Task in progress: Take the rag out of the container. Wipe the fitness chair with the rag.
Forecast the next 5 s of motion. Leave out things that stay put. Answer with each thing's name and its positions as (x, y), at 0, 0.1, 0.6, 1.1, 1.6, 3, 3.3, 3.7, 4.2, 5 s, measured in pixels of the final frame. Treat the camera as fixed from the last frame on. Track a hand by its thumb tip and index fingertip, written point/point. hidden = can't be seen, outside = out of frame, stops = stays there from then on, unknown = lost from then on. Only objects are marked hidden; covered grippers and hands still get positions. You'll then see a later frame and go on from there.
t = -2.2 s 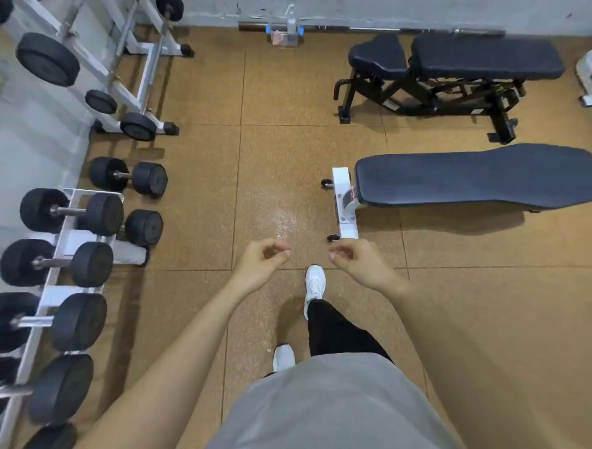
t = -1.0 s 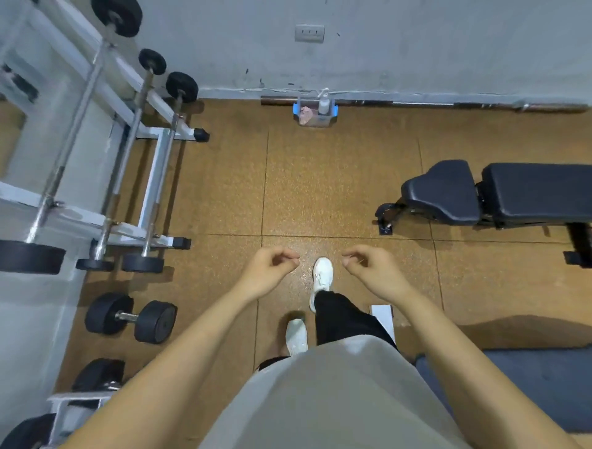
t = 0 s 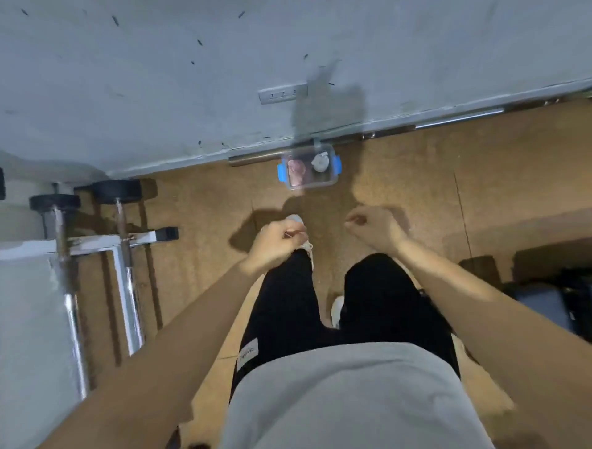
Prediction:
pink and white striped rag: (296, 171) (296, 171) (296, 171) (299, 179) (306, 171) (510, 307) (548, 341) outside (539, 340) (554, 338)
left hand: (304, 236)/(307, 235) (299, 206)/(301, 206) (299, 170)/(296, 160) (298, 175)/(299, 167) (307, 174)/(304, 171) (503, 306)/(486, 292) (532, 317)/(534, 317) outside (541, 304)/(549, 302) (545, 293)/(559, 293)
right hand: (346, 223)/(344, 222) (338, 197)/(337, 197) (321, 164)/(322, 151) (320, 163)/(323, 160) (322, 165)/(324, 152) (524, 316)/(521, 315) (556, 373)/(564, 374) outside (521, 326)/(530, 333) (556, 316)/(572, 324)

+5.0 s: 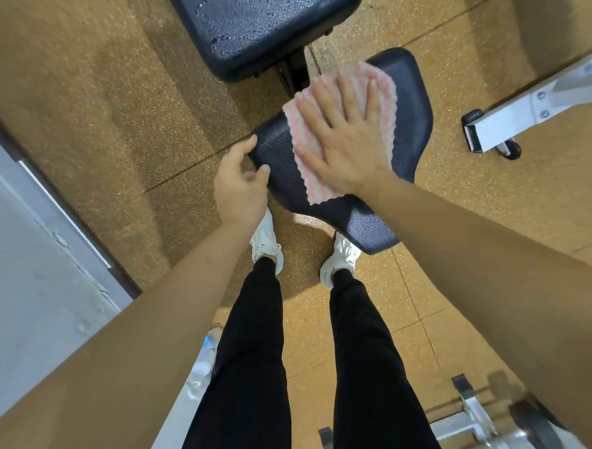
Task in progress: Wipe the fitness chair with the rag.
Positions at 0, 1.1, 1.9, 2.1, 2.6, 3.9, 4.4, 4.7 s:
pink and white striped rag: (342, 130) (363, 137) (320, 127) (361, 103) (397, 105) (395, 232) (364, 223) (364, 222)
left hand: (264, 167)/(256, 137) (265, 167)/(257, 139) (264, 166)/(252, 139) (265, 166)/(254, 140) (266, 163)/(256, 137) (377, 255)/(371, 259) (326, 223)/(304, 232) (361, 221)/(346, 225)
right hand: (300, 142)/(306, 94) (324, 150)/(330, 104) (281, 137)/(273, 107) (319, 103)/(319, 82) (385, 115)/(418, 64) (408, 237)/(414, 228) (388, 243)/(392, 216) (396, 234)/(393, 207)

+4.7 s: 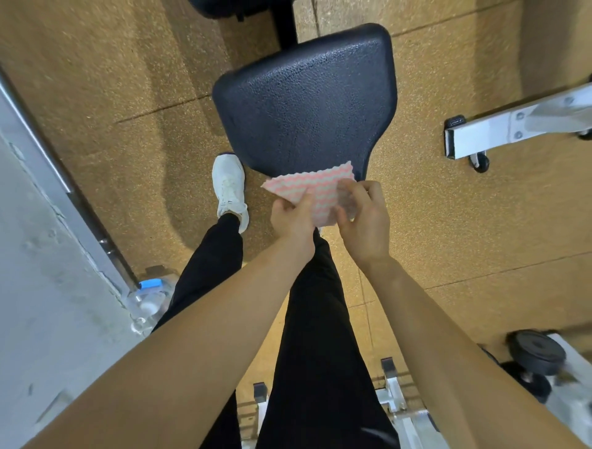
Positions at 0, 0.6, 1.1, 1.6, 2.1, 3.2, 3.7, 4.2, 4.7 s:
pink and white striped rag: (314, 192) (264, 143) (279, 99) (339, 78) (343, 10) outside outside outside outside
left hand: (313, 190)/(300, 192) (256, 123)/(231, 119) (301, 55)/(292, 46) (377, 49)/(365, 55) (351, 8)/outside outside outside outside outside
right hand: (341, 208)/(343, 183) (326, 181)/(339, 134) (325, 181)/(339, 134) (332, 157)/(344, 133) (366, 42)/(373, 30) outside outside outside outside

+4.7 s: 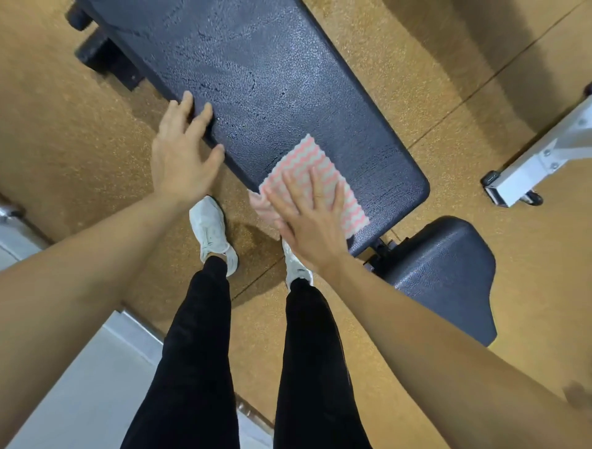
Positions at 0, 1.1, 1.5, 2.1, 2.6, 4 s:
pink and white striped rag: (308, 193) (281, 156) (297, 66) (282, 73) (217, 80) outside
left hand: (219, 146)/(205, 108) (198, 147)/(202, 111) (167, 94)/(164, 65) (144, 70)/(148, 30) (136, 66)/(145, 25) outside
right hand: (277, 220)/(272, 190) (254, 170)/(259, 136) (249, 65)/(270, 25) (240, 87)/(272, 42) (177, 110)/(189, 64) outside

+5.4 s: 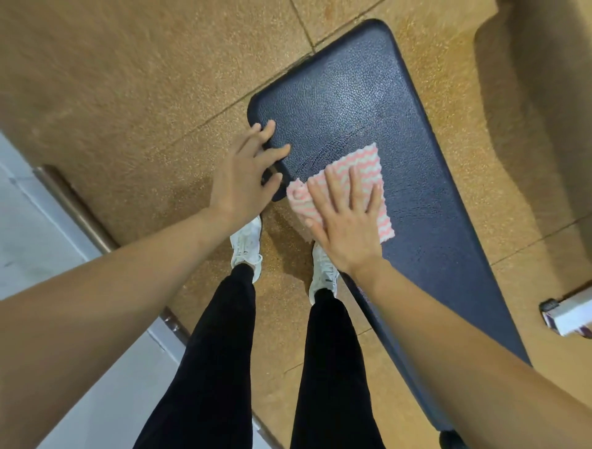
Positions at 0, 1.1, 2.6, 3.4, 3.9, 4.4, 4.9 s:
pink and white striped rag: (340, 196) (370, 105) (334, 79) (416, 148) (421, 155) (454, 226) (468, 269)
left hand: (276, 173)/(283, 148) (256, 127)/(260, 100) (353, 70)/(335, 39) (446, 193)/(449, 169) (384, 187)/(392, 147) (391, 211)/(385, 170) (442, 280)/(466, 236)
right hand: (308, 220)/(315, 182) (346, 101)/(370, 58) (352, 179)/(388, 141) (413, 248)/(436, 236) (412, 151)/(437, 123) (458, 210)/(463, 190) (476, 257)/(479, 240)

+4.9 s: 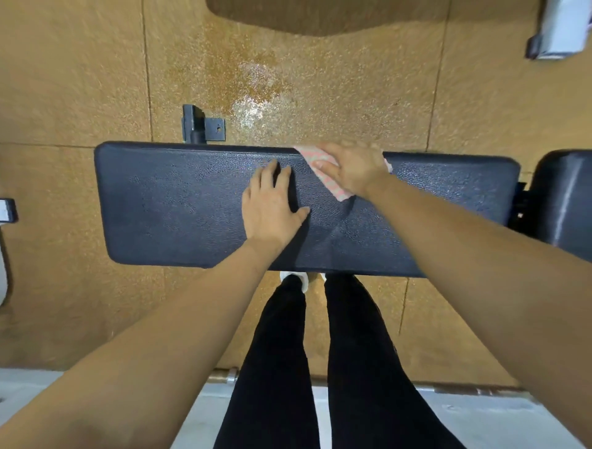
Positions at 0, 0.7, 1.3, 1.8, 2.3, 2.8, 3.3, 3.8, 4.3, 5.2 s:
pink and white striped rag: (333, 169) (438, 173) (497, 205) (488, 255) (488, 257) (461, 268) (457, 269) (430, 268) (356, 267) (226, 254)
left hand: (309, 206)/(285, 165) (378, 215)/(310, 165) (395, 239)/(392, 184) (424, 258)/(429, 223) (462, 278)/(477, 263) (420, 278)/(398, 263) (448, 275)/(444, 272) (423, 262)/(422, 266) (349, 260)/(344, 269) (225, 252)/(209, 260)
right hand: (317, 162)/(319, 142) (429, 166)/(430, 150) (490, 219)/(522, 186) (483, 266)/(492, 255) (497, 273)/(495, 265) (483, 275)/(475, 279) (474, 273)/(463, 280) (464, 267)/(468, 242) (421, 281)/(429, 235) (333, 270)/(316, 239)

